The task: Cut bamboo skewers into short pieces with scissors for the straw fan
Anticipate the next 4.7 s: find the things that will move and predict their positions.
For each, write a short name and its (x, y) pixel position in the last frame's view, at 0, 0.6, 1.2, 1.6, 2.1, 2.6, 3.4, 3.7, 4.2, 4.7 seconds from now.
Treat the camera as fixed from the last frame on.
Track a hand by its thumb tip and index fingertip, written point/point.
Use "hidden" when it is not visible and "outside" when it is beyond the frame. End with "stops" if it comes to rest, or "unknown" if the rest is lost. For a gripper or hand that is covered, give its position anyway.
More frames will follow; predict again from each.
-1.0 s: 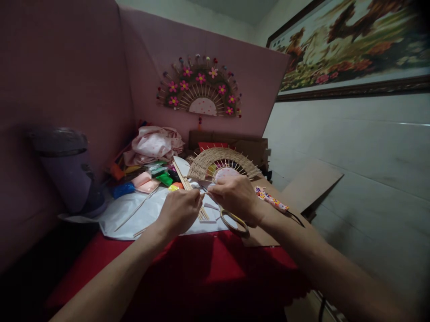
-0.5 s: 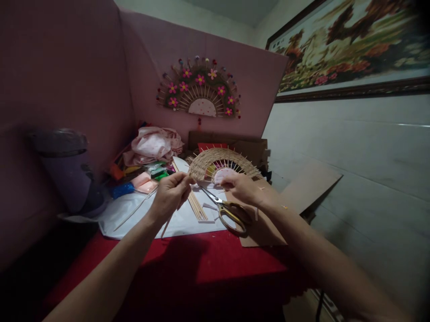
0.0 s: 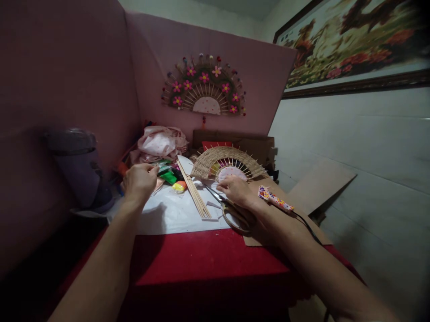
bamboo skewer: (142, 190) hidden hidden hidden hidden hidden (148, 201) stops
bamboo skewer: hidden hidden hidden (190, 187) (191, 176) (196, 164) (195, 162) (195, 163) (195, 164) (192, 162)
shortened bamboo stick: hidden hidden hidden hidden (151, 171) (186, 187) (193, 191) stops
short bamboo piece: (228, 186) (237, 188) stops
left hand: (159, 167)/(156, 170) (156, 186)/(156, 183) (155, 185)/(151, 183) (151, 185)/(151, 183) (161, 165)/(156, 166) (191, 173)/(186, 174) (199, 180)/(198, 179) (200, 180)/(198, 184) (200, 176)/(199, 183) (197, 175)/(197, 186)
right hand: (219, 188)/(218, 191) (203, 189)/(205, 193) (204, 190)/(204, 193) (198, 197)/(198, 197) (195, 188)/(199, 193) (194, 193)/(197, 197) (194, 202)/(194, 203) (190, 203)/(194, 208) (191, 204)/(196, 210) (220, 194)/(224, 198)

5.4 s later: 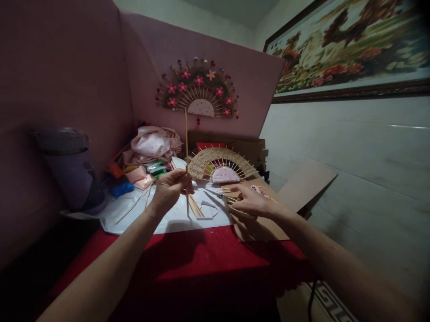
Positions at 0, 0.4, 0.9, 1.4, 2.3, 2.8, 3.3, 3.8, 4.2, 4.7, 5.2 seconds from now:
gold-handled scissors: (230, 201) (240, 200) (226, 198) (224, 200) (225, 204) (221, 202) (223, 205) (229, 208) (221, 205) (222, 209) (222, 209)
bamboo skewer: (187, 164) (184, 168) (194, 190) (197, 191) (196, 192) (195, 196) (194, 196) (181, 189) (191, 188) (202, 197) (202, 198)
left hand: (193, 175)/(191, 181) (191, 173)/(190, 179) (201, 186)/(197, 197) (203, 189)/(197, 200) (202, 190)/(196, 199) (199, 190)/(194, 200) (198, 190)/(192, 201) (189, 178)/(187, 185) (199, 183)/(195, 194) (205, 199)/(199, 209) (203, 199)/(198, 208)
right hand: (232, 206)/(228, 191) (236, 210)/(234, 203) (229, 213)/(224, 204) (224, 213)/(220, 203) (219, 218)/(216, 207) (216, 219)/(213, 204) (217, 222)/(216, 208) (229, 214)/(230, 212) (227, 208)/(227, 209) (215, 190)/(209, 187) (213, 194)/(213, 197)

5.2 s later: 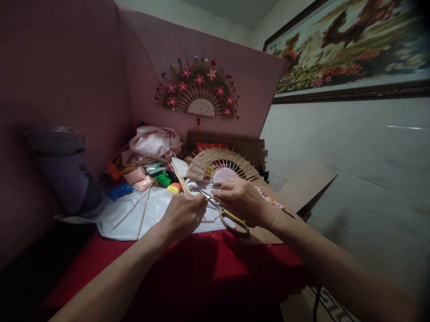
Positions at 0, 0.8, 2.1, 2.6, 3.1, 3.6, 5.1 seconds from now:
bamboo skewer: (204, 200) (206, 208) (152, 207) hidden hidden hidden hidden
bamboo skewer: hidden hidden hidden (189, 191) (185, 186) (205, 163) (195, 167)
left hand: (205, 202)/(199, 211) (214, 205)/(204, 218) (171, 176)/(169, 185) unknown
right hand: (215, 197)/(215, 199) (219, 203)/(219, 206) (215, 191)/(215, 192) (194, 201)/(197, 203) (195, 199)/(196, 203) (201, 186)/(204, 190) (190, 208)/(191, 209)

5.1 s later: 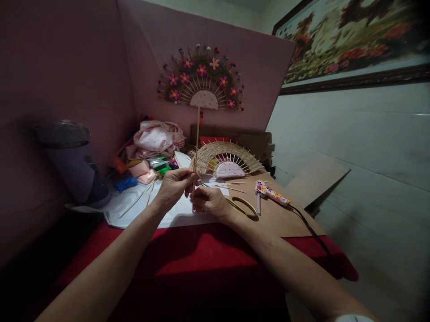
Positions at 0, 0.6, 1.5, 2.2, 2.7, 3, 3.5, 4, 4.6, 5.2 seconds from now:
gold-handled scissors: (234, 201) (234, 201) (227, 202) (250, 198) (245, 196) (238, 196) (234, 193) (232, 193) (232, 199) (231, 199)
bamboo skewer: (196, 159) (196, 158) (193, 158) (196, 158) (194, 176) (200, 178) (201, 180) (201, 181) (201, 183) (199, 188)
left hand: (201, 174)/(200, 180) (199, 170)/(200, 175) (198, 168)/(198, 174) (201, 170)/(199, 176) (200, 174)/(200, 183) (202, 179)/(201, 190) (204, 180)/(202, 191) (204, 180)/(202, 191) (204, 183)/(202, 193) (201, 185)/(197, 196)
right hand: (191, 200)/(192, 200) (191, 200)/(192, 203) (236, 210)/(233, 204) (243, 215)/(240, 196) (237, 209)/(232, 192) (231, 208)/(226, 195) (229, 205)/(226, 194) (227, 207)/(224, 195) (223, 210)/(223, 202) (223, 213)/(221, 194)

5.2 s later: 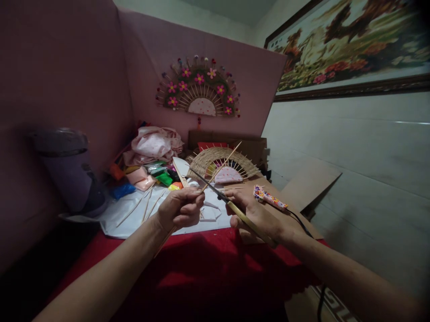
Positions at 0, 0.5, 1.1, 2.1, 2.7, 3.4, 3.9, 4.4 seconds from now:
gold-handled scissors: (232, 207) (232, 208) (232, 209) (225, 207) (226, 214) stops
bamboo skewer: (200, 195) (199, 193) (201, 196) (197, 185) (204, 196) (203, 196) (206, 205) (184, 197)
left hand: (201, 193)/(198, 203) (200, 193)/(195, 203) (200, 197)/(194, 207) (200, 185)/(201, 194) (208, 196)/(201, 206) (204, 196)/(197, 204) (213, 201)/(205, 215) (199, 184)/(198, 194)

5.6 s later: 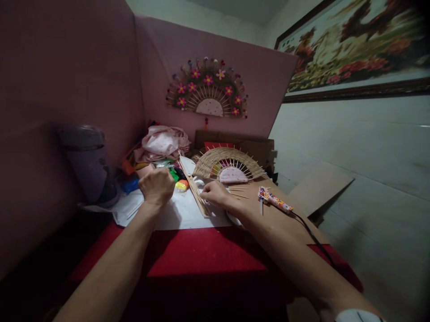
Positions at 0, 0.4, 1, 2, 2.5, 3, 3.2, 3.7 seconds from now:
bamboo skewer: (193, 185) (200, 165) (232, 168) (210, 164) (204, 161) (198, 163) (197, 163) (195, 159)
shortened bamboo stick: hidden (165, 164) (183, 180) (196, 188) stops
left hand: (168, 170)/(165, 174) (176, 162)/(176, 161) (186, 165)/(186, 169) (203, 178)/(201, 184) (203, 179)/(201, 184) (201, 177)/(200, 179) stops
right hand: (203, 194)/(203, 199) (203, 182)/(205, 185) (225, 170)/(220, 168) (200, 187)/(201, 191) (195, 191)/(195, 194) (193, 202)/(193, 201) stops

